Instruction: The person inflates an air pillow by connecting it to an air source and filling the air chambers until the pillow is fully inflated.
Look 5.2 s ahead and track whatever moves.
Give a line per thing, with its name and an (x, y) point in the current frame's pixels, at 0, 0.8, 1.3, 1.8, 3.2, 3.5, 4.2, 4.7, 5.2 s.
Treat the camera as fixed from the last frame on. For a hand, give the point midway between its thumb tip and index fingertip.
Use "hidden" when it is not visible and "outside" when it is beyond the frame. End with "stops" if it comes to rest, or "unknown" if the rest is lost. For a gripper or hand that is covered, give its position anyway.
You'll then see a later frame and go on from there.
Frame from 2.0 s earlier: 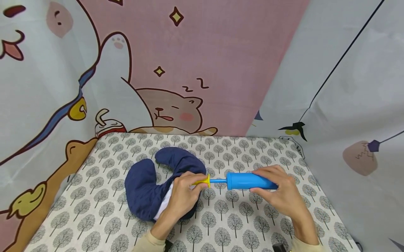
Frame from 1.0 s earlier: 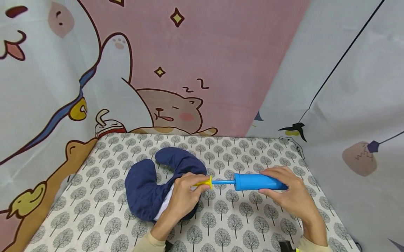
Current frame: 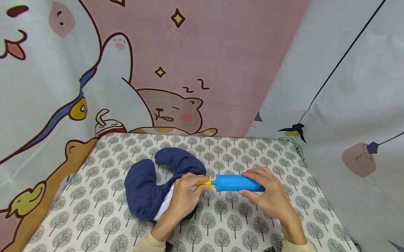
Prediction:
blue hand pump with yellow nozzle: (232, 183) (256, 182) (252, 183) (231, 183) (245, 183) (233, 185) (253, 183) (260, 182) (240, 183)
right hand: (245, 185) (271, 184) (267, 185) (245, 186) (259, 185) (246, 187) (268, 185) (276, 184) (253, 185)

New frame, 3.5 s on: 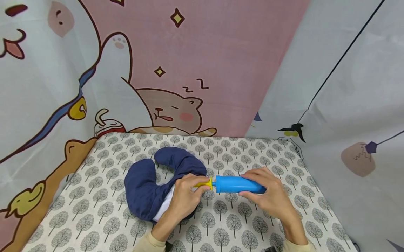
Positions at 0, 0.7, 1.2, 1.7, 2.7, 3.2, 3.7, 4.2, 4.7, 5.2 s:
blue hand pump with yellow nozzle: (232, 184) (252, 183) (260, 182) (239, 183) (256, 185) (256, 183) (235, 183) (239, 183) (262, 183) (248, 182)
right hand: (246, 186) (268, 185) (275, 184) (252, 184) (271, 186) (272, 185) (249, 185) (252, 185) (277, 184) (261, 184)

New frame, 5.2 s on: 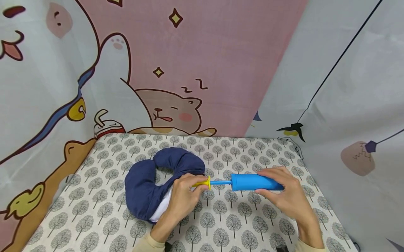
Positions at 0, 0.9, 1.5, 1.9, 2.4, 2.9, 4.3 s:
blue hand pump with yellow nozzle: (247, 182) (241, 184) (259, 184) (243, 184) (231, 184) (256, 185) (238, 185)
right hand: (261, 184) (255, 186) (274, 186) (257, 185) (246, 186) (271, 186) (252, 186)

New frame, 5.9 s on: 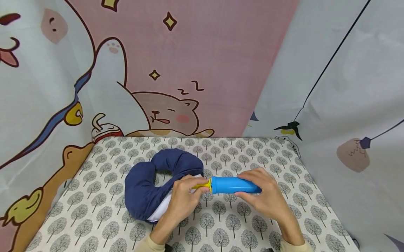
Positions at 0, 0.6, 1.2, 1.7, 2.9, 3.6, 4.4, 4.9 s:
blue hand pump with yellow nozzle: (229, 185) (254, 184) (248, 184) (230, 186) (261, 183) (232, 186) (260, 183) (258, 183)
right hand: (241, 187) (269, 185) (263, 186) (244, 189) (276, 184) (246, 187) (275, 184) (274, 184)

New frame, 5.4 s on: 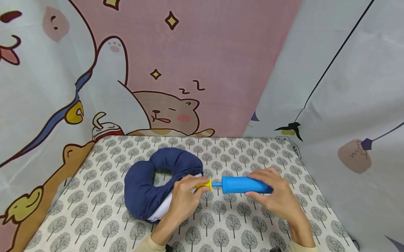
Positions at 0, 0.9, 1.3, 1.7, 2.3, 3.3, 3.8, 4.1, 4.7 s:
blue hand pump with yellow nozzle: (238, 185) (257, 185) (265, 184) (251, 185) (233, 186) (265, 184) (246, 184) (234, 185) (247, 184)
right hand: (251, 186) (272, 186) (282, 186) (266, 187) (247, 188) (281, 185) (259, 185) (247, 187) (261, 185)

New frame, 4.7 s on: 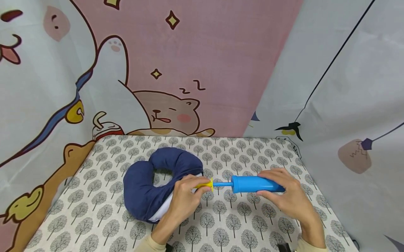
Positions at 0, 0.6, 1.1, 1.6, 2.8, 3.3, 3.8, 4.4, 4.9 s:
blue hand pump with yellow nozzle: (247, 184) (266, 182) (253, 183) (236, 184) (230, 185) (227, 186) stops
left hand: (216, 187) (213, 184) (214, 185) (215, 185) (215, 185) (215, 186) (215, 186) (213, 187) (201, 188)
right hand: (262, 185) (281, 184) (268, 185) (249, 186) (229, 184) (216, 187) stops

